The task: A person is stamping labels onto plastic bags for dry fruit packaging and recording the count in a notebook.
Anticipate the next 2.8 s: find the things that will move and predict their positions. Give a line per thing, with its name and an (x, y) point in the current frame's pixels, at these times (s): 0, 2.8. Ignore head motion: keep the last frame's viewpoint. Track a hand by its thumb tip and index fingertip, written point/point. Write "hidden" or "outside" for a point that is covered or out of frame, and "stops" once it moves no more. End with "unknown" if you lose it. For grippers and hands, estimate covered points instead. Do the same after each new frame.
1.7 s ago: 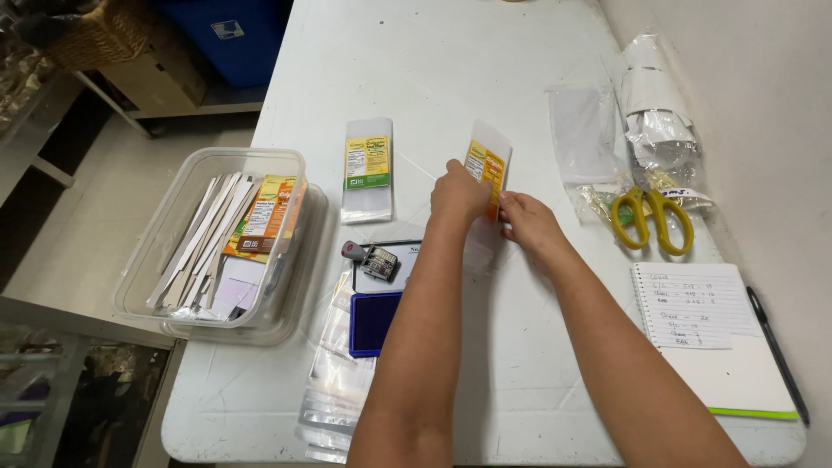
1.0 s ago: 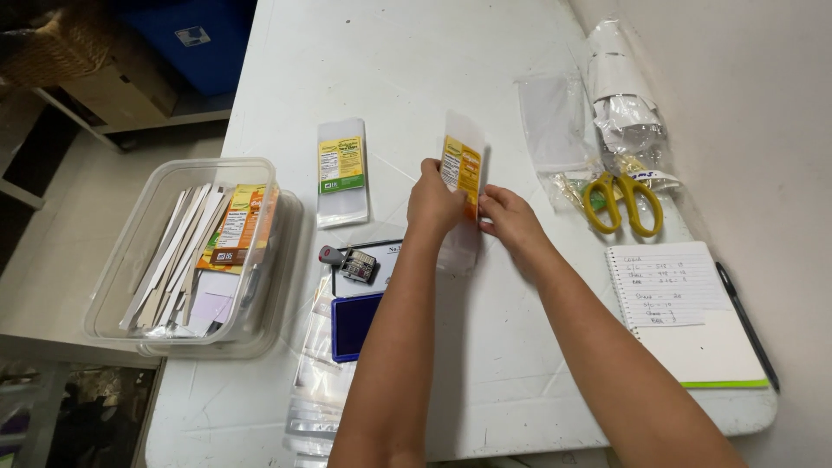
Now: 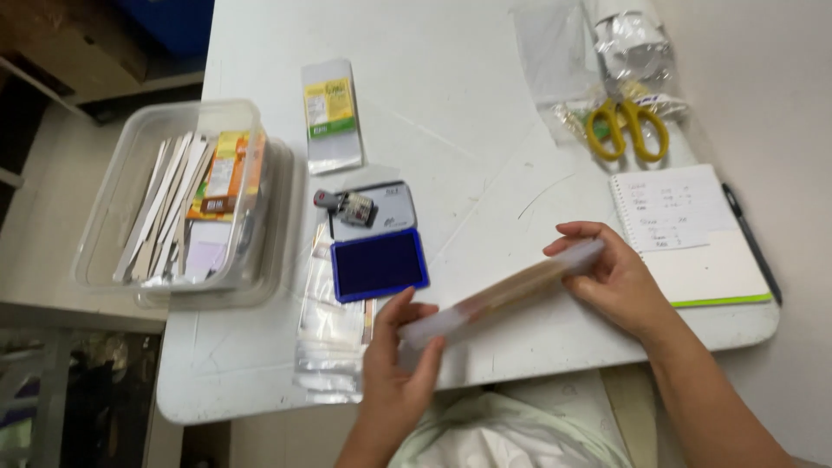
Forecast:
left hand: (439, 342)/(416, 294) (332, 180)/(328, 176)

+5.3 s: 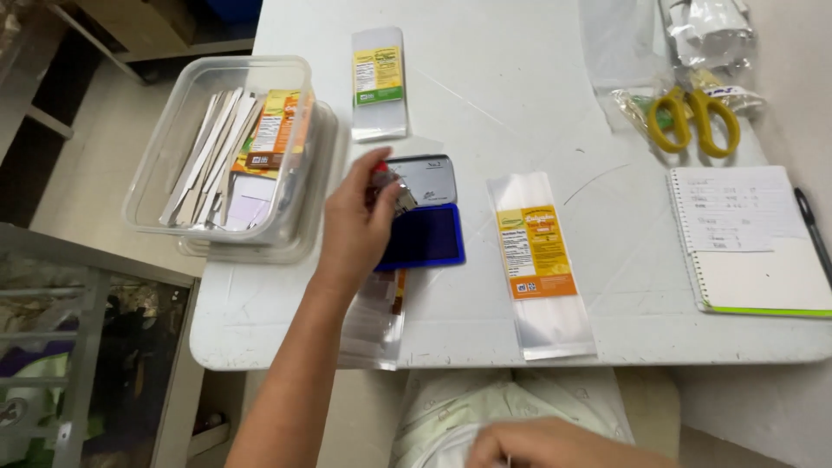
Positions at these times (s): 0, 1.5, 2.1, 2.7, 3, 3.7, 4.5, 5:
date stamp with red-tipped handle: (393, 190) (408, 214) (527, 236) (530, 241) (520, 248) (409, 202) (412, 223) (498, 224)
orange-labelled plastic bag: hidden hidden hidden hidden hidden (540, 254) (631, 216) (631, 216)
left hand: (394, 187)/(391, 155) (412, 222)/(422, 197) (533, 231)/(541, 200) (532, 239)/(545, 209) (536, 260)/(554, 235) (409, 204)/(417, 170) (416, 223)/(425, 209) (504, 223)/(508, 191)
right hand: outside (534, 352)/(540, 298) (531, 348)/(540, 297) (530, 349)/(540, 297) (555, 320)/(556, 276) (574, 305)/(585, 268) (586, 292)/(589, 257) (540, 318)/(535, 290)

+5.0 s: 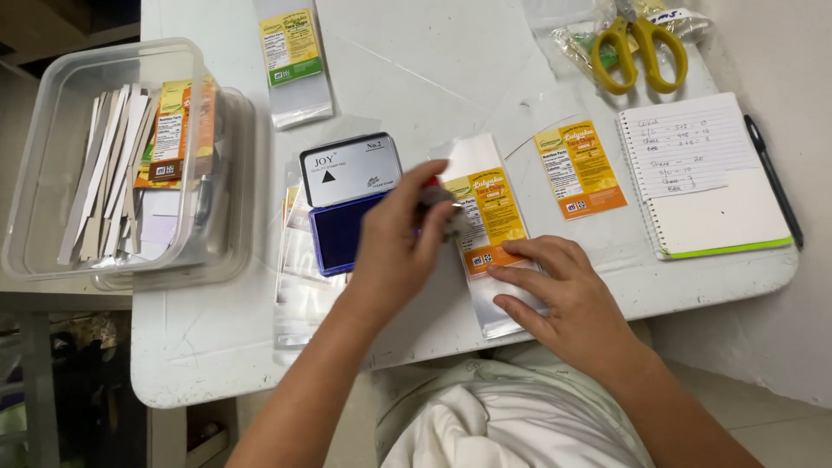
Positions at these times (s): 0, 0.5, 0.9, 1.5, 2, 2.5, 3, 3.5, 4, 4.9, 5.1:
date stamp with red-tipped handle: (439, 208) (473, 212) (479, 224) (406, 194) (336, 210) (381, 204) (473, 215) (477, 222) (468, 234) (338, 212) (342, 216)
orange-labelled plastic bag: hidden hidden hidden (494, 231) (587, 181) (578, 176) (578, 176) (578, 176) (578, 176) hidden hidden
orange-labelled plastic bag: hidden hidden hidden hidden hidden hidden hidden hidden (490, 226) (550, 185) (577, 184)
left hand: (445, 206)/(444, 169) (477, 208)/(482, 176) (480, 224)/(491, 193) (410, 192)/(396, 152) (341, 212)/(337, 185) (382, 206)/(377, 171) (478, 210)/(483, 178) (478, 222)/(488, 189) (482, 238)/(500, 215) (348, 218)/(337, 182) (343, 224)/(344, 196)
right hand: (499, 299)/(490, 270) (499, 298)/(491, 270) (502, 298)/(501, 264) (528, 282)/(539, 232) (623, 225)/(642, 182) (497, 304)/(488, 272) (496, 302)/(486, 274) (496, 302)/(488, 274) (511, 281)/(531, 220) (596, 239)/(599, 213) (624, 221)/(631, 186)

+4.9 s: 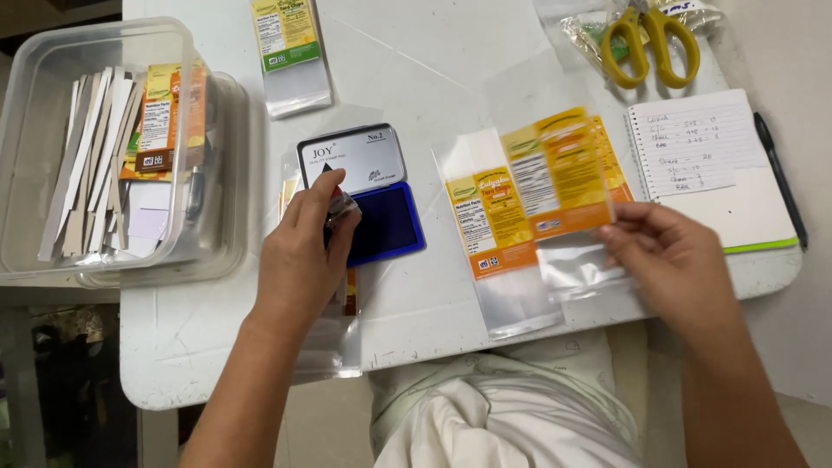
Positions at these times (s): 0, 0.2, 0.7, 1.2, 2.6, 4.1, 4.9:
date stamp with red-tipped handle: (341, 207) (345, 212) (416, 212) (479, 216) (338, 197) (478, 220) (472, 230)
orange-labelled plastic bag: (559, 182) (585, 181) (585, 181) (585, 181) (585, 181) hidden hidden
orange-labelled plastic bag: hidden hidden hidden hidden (498, 225) (579, 187) (579, 187)
left hand: (350, 214)/(340, 176) (345, 219)/(347, 191) (428, 226)/(426, 176) (483, 231)/(496, 180) (345, 203)/(335, 168) (484, 232)/(494, 183) (487, 243)/(490, 197)
right hand: (603, 237)/(607, 212) (632, 220)/(640, 184) (505, 292)/(498, 269) (504, 291)/(495, 271) (534, 276)/(540, 227) (504, 302)/(497, 278) (521, 294)/(536, 232)

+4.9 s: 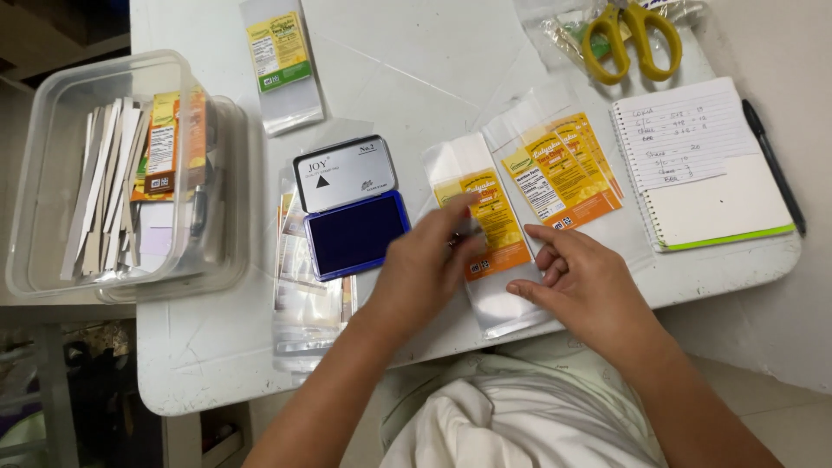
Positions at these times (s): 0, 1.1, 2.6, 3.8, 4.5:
date stamp with red-tipped handle: (459, 231) (345, 202) (464, 225) (385, 205) (462, 217)
orange-labelled plastic bag: (487, 231) (561, 184) (561, 184) hidden hidden
orange-labelled plastic bag: hidden hidden (485, 231) (560, 188) (560, 188)
left hand: (475, 243)/(474, 199) (358, 212)/(343, 171) (475, 245)/(481, 195) (403, 217)/(379, 171) (469, 230)/(477, 180)
right hand: (513, 292)/(526, 231) (572, 241)/(567, 213) (511, 290)/(523, 228) (520, 266)/(510, 244) (492, 291)/(486, 264)

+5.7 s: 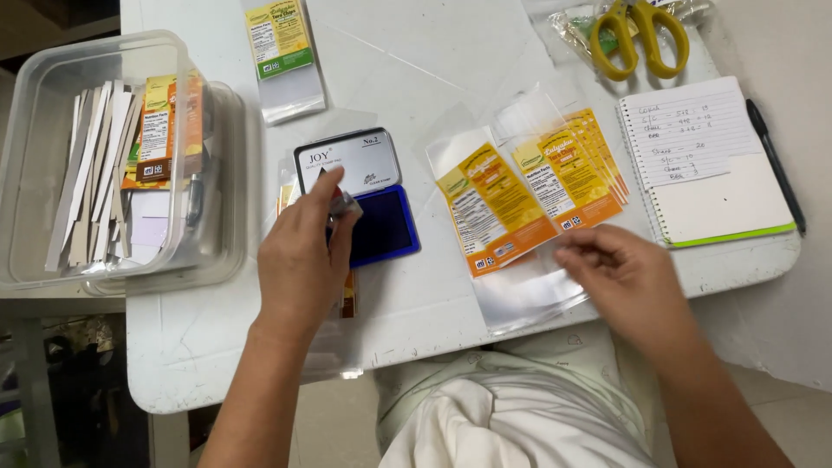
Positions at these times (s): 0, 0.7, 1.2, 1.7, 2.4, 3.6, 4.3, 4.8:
date stamp with red-tipped handle: (341, 204) (364, 200) (473, 217) (482, 228) (356, 192) (336, 218) (475, 218) (479, 227)
orange-labelled plastic bag: (501, 214) (569, 182) (569, 182) (569, 182) (569, 182) hidden hidden hidden
orange-labelled plastic bag: hidden hidden hidden hidden (489, 230) (572, 191) stops
left hand: (351, 209)/(340, 177) (380, 211)/(357, 168) (479, 229)/(485, 180) (485, 238)/(494, 199) (375, 205)/(355, 159) (337, 231)/(336, 195) (472, 236)/(489, 176) (481, 243)/(501, 192)
right hand: (559, 257)/(558, 243) (519, 272)/(506, 252) (498, 285)/(491, 264) (513, 286)/(523, 235) (518, 282)/(538, 221) (614, 228)/(618, 195) (505, 297)/(500, 276) (506, 292)/(500, 273)

